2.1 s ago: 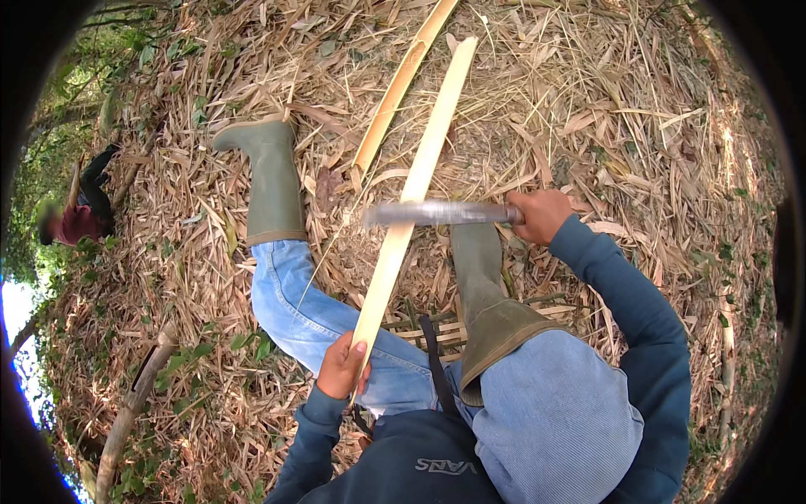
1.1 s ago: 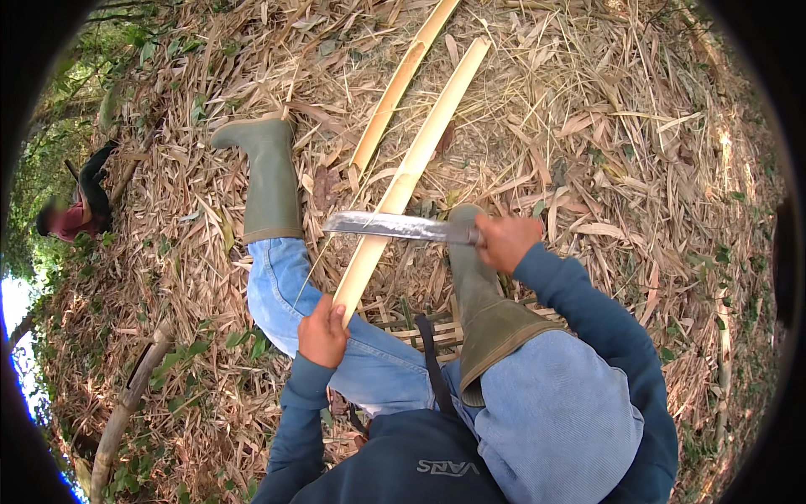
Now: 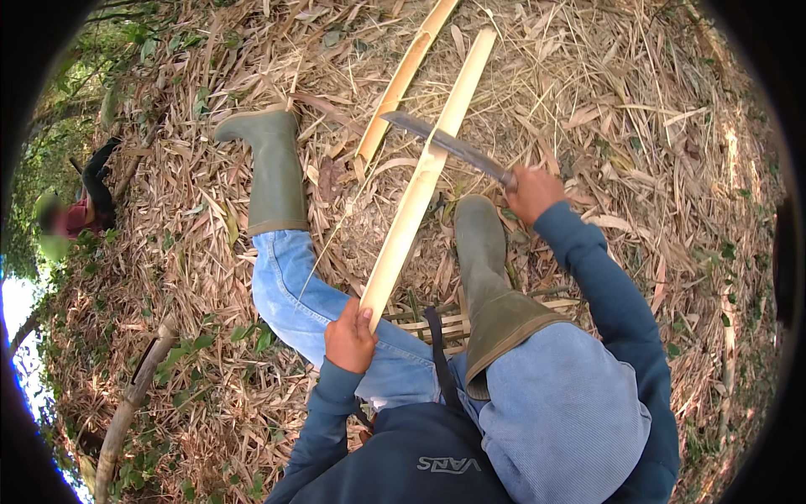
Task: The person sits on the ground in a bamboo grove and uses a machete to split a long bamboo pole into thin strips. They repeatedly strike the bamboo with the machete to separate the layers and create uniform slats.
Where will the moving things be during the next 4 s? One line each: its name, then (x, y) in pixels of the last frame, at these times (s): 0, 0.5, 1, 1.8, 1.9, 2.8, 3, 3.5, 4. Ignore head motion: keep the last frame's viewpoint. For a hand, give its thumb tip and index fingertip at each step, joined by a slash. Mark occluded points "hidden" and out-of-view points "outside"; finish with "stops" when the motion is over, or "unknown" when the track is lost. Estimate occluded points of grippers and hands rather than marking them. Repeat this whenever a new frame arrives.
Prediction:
machete with wooden handle: (463, 151) (477, 140) (475, 137) (539, 119) (539, 119) (525, 112) (530, 113) (481, 169) (469, 168)
split bamboo slat, green outside and pale inside: (423, 185) (407, 212) (390, 226) (306, 196) (295, 182) (455, 113) (459, 116) (441, 110) (437, 127)
left hand: (364, 310)/(365, 320) (339, 355)/(340, 366) (327, 375)/(328, 386) (114, 288)/(117, 272) (96, 278)/(98, 257) (418, 188)/(455, 192) (447, 204)/(459, 194) (426, 204)/(425, 192) (414, 228)/(410, 214)
right hand: (511, 194)/(518, 183) (512, 177)/(516, 169) (522, 149)/(529, 145) (471, 146)/(471, 121) (473, 144)/(473, 123) (527, 135)/(544, 125) (536, 153)/(548, 145) (508, 222)/(521, 211) (529, 200)/(534, 187)

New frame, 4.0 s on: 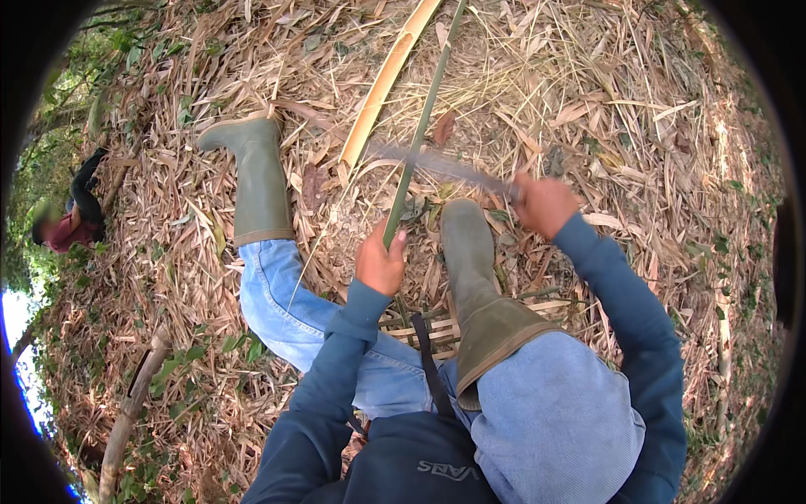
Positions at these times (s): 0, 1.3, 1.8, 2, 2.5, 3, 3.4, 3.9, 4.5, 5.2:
machete with wooden handle: (456, 170) (451, 144) (427, 249) (473, 158) (517, 96) (434, 251) (487, 144) (511, 101) (449, 192) (469, 138)
split bamboo slat, green outside and pale inside: (422, 130) (374, 207) (384, 201) (388, 199) (382, 213) (393, 210) (392, 214) (385, 222) (397, 214) (377, 226)
left hand: (400, 234)/(396, 220) (331, 360)/(324, 340) (332, 353)/(320, 326) (329, 357)/(318, 330) (321, 370)/(309, 348) (334, 351)/(340, 359) (330, 357)/(336, 363) (315, 366)/(319, 370) (328, 360)/(327, 358) (309, 377)/(310, 377)
right hand: (518, 203)/(523, 190) (505, 158)/(510, 148) (492, 249)/(499, 233) (517, 199)/(523, 185) (537, 129)/(544, 133) (496, 251)/(498, 236) (522, 177)/(529, 168) (532, 141)/(539, 139) (501, 227)/(507, 215) (514, 168)/(521, 157)

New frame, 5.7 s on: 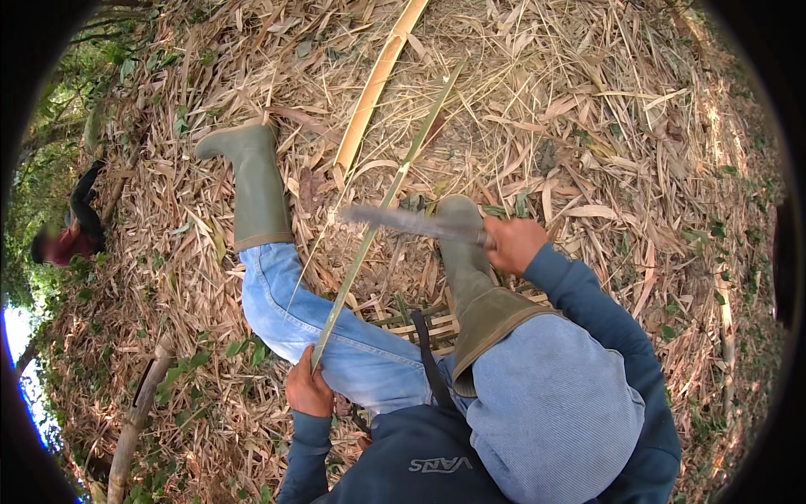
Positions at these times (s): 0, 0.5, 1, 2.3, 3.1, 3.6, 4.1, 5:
machete with wooden handle: (428, 224) (466, 146) (428, 162) (467, 134) (484, 132) (467, 146) (513, 111) (522, 123)
split bamboo slat, green outside and pale inside: (380, 214) (387, 215) (381, 223) (373, 240) (364, 236) (365, 235) (334, 225) (460, 107)
left hand: (312, 365)/(311, 348) (316, 363)/(319, 366) (320, 374)/(324, 377) (310, 383)/(317, 394) (280, 381)/(278, 384) (286, 380)/(283, 382) (218, 374)/(217, 369) (447, 202)/(442, 194)
right hand: (493, 238)/(497, 224) (508, 185)/(514, 175) (484, 190)/(486, 177) (507, 164)/(511, 153) (505, 181)/(516, 176) (512, 175)/(521, 165) (499, 150)/(516, 115) (443, 148)/(437, 163)

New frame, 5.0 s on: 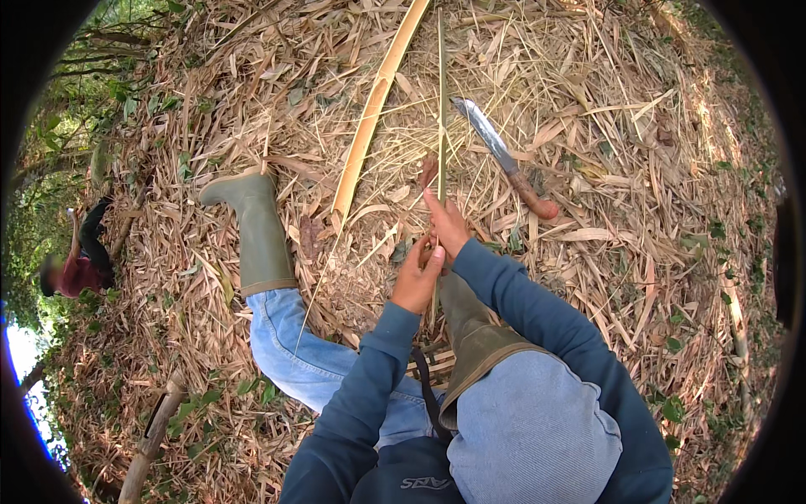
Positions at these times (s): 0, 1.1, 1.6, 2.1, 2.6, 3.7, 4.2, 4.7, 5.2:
machete with wooden handle: (504, 157) (504, 142) (622, 85) (424, 247) (435, 203) (466, 130) (440, 245) (481, 136) (440, 233)
split bamboo slat, green outside and pale inside: (442, 149) (416, 145) (414, 144) (407, 156) (399, 181) (373, 257) (377, 261) (379, 268) (381, 261)
left hand: (436, 246)/(432, 236) (411, 256)/(416, 251) (410, 256)/(416, 253) (395, 273)/(393, 268) (381, 315)/(377, 310) (335, 405)/(328, 397) (346, 403)/(335, 401) stops
right hand: (428, 192)/(425, 206) (518, 187)/(532, 183) (554, 70)/(546, 68) (480, 244)/(484, 232) (492, 221)/(491, 208) (501, 165)/(505, 158) (495, 241)/(497, 231) (511, 170)/(517, 166) (497, 245)/(499, 232)

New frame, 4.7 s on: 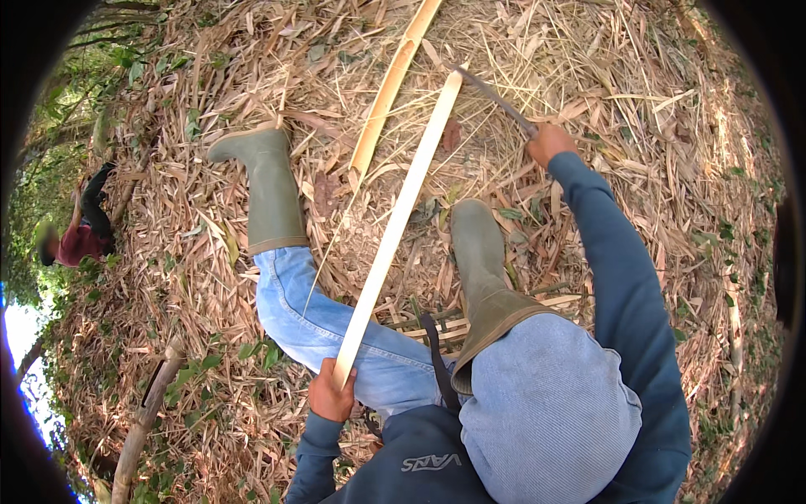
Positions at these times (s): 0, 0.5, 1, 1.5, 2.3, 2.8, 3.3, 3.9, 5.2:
machete with wooden handle: (504, 105) (459, 197) (500, 114) (457, 203) (434, 235) (475, 163) (481, 131) (430, 274) (477, 117)
split bamboo slat, green outside and pale inside: (394, 229) (396, 222) (393, 239) (398, 227) (390, 227) (401, 226) (395, 233) (403, 241) (400, 266)
left hand: (354, 371)/(340, 369) (356, 367)/(339, 366) (349, 383)/(336, 383) (361, 384)/(352, 388) (360, 380)/(368, 386) (365, 378)/(358, 381) (358, 387)/(351, 388) (361, 368)/(377, 386) (358, 405)/(360, 429)
right hand: (531, 142)/(537, 138) (515, 214)/(517, 201) (531, 151)/(535, 144) (513, 214)/(514, 204) (498, 242)/(501, 229) (517, 195)/(521, 187) (528, 149)/(529, 146) (490, 272)/(493, 255) (507, 136)/(511, 135)

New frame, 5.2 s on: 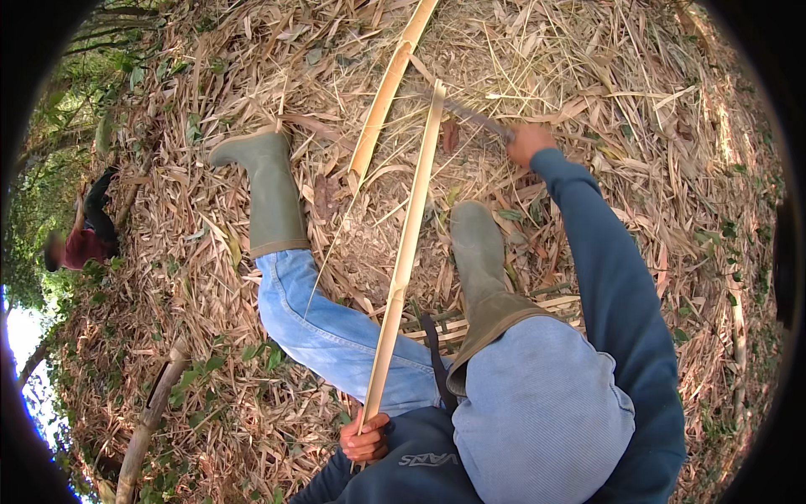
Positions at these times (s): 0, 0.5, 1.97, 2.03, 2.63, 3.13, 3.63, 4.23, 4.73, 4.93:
machete with wooden handle: (479, 118) (443, 244) (450, 144) (452, 141) (480, 91) (522, 137) (522, 136) (520, 134) (515, 145) (528, 127)
split bamboo slat, green outside and pale inside: (402, 267) (402, 250) (396, 254) (396, 252) (387, 265) (399, 242) (398, 243) (406, 235) (401, 223) (410, 188)
left hand: (358, 404)/(361, 427) (359, 377)/(373, 399) (354, 378)/(393, 387) (354, 376)/(394, 386) (347, 405)/(377, 404) (375, 384)/(359, 371) (375, 375)/(364, 371) (381, 368)/(367, 366) (384, 368)/(371, 363) (391, 353)/(379, 347)
right hand: (508, 138)/(513, 137) (499, 249)/(501, 233) (489, 215)/(490, 203) (494, 176)/(496, 168) (509, 125)/(519, 127) (535, 175)/(549, 174) (534, 175)/(546, 168) (535, 176)/(547, 170) (527, 180)/(538, 170) (544, 167)/(556, 159)

